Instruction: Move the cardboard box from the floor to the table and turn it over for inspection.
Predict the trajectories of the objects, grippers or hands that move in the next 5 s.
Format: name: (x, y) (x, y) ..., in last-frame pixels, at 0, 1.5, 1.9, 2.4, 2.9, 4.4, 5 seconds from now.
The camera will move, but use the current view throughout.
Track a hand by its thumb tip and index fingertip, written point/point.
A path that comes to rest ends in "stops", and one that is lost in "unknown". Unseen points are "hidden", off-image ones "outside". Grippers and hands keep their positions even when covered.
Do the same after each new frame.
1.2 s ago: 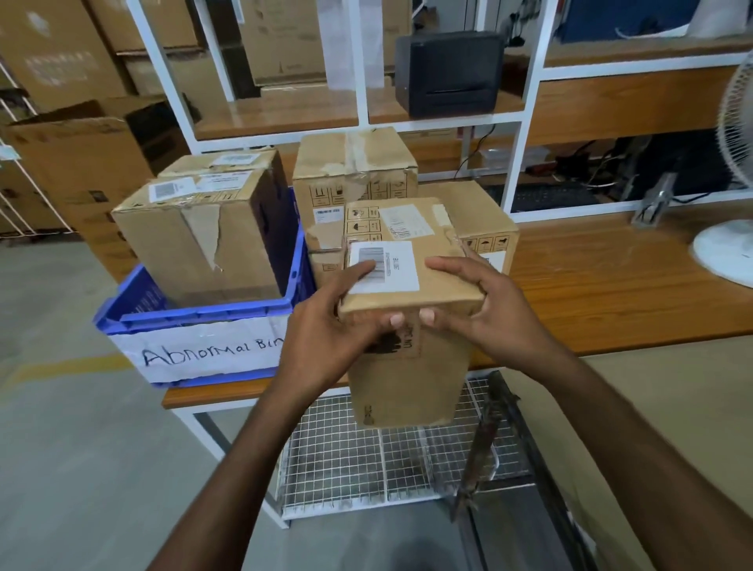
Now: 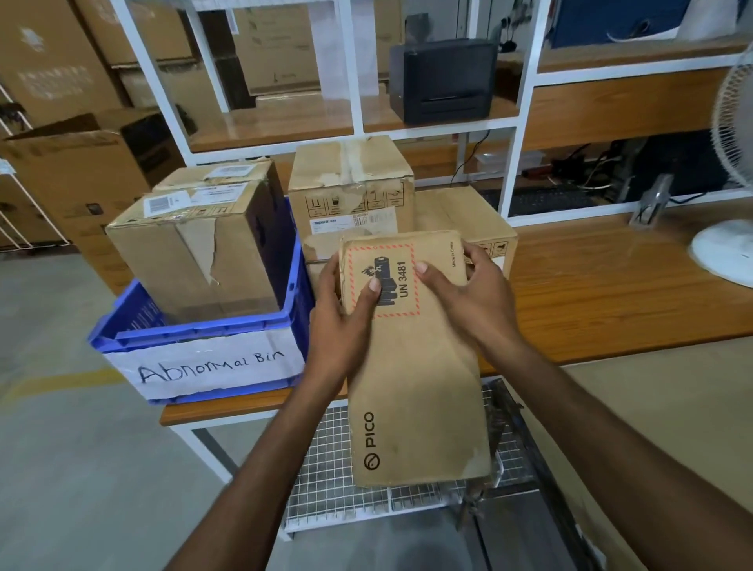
brown PICO cardboard box: (414, 353) (384, 337) (386, 342) (384, 345) (390, 334) (426, 350) (509, 245)
left hand: (381, 279)/(346, 252) (373, 317)/(341, 284) (392, 365)/(352, 301) (386, 383)/(359, 316) (408, 330)/(407, 286) (394, 356)/(352, 321) (497, 262)/(439, 218)
right hand: (416, 260)/(449, 240) (390, 317)/(409, 281) (403, 366)/(406, 298) (406, 352)/(415, 298) (446, 316)/(450, 303) (480, 336)/(486, 313) (590, 225)/(582, 217)

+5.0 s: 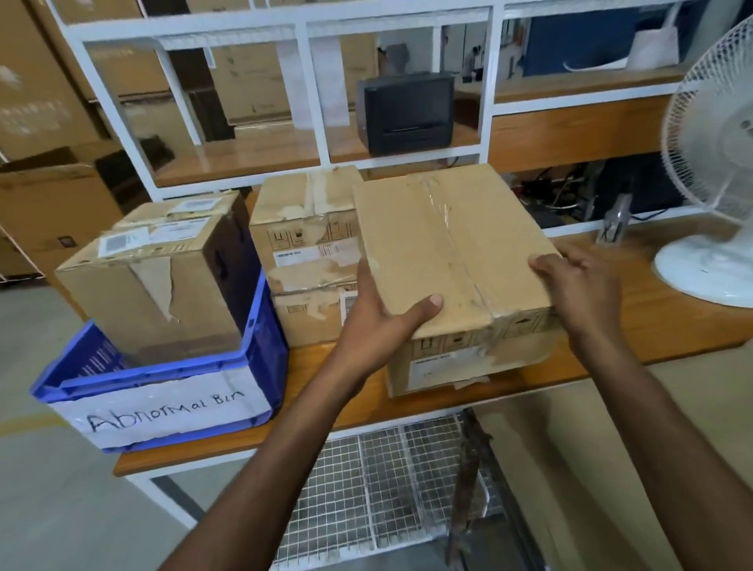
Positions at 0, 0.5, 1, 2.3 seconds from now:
brown PICO cardboard box: (456, 278) (502, 239) (485, 222) (431, 206)
left hand: (441, 298)/(387, 253) (512, 215)/(447, 184) (482, 215)/(451, 192) (421, 217)/(391, 196)
right hand: (533, 256)/(528, 246) (605, 177)/(586, 176) (571, 172)/(553, 182) (460, 208)/(490, 189)

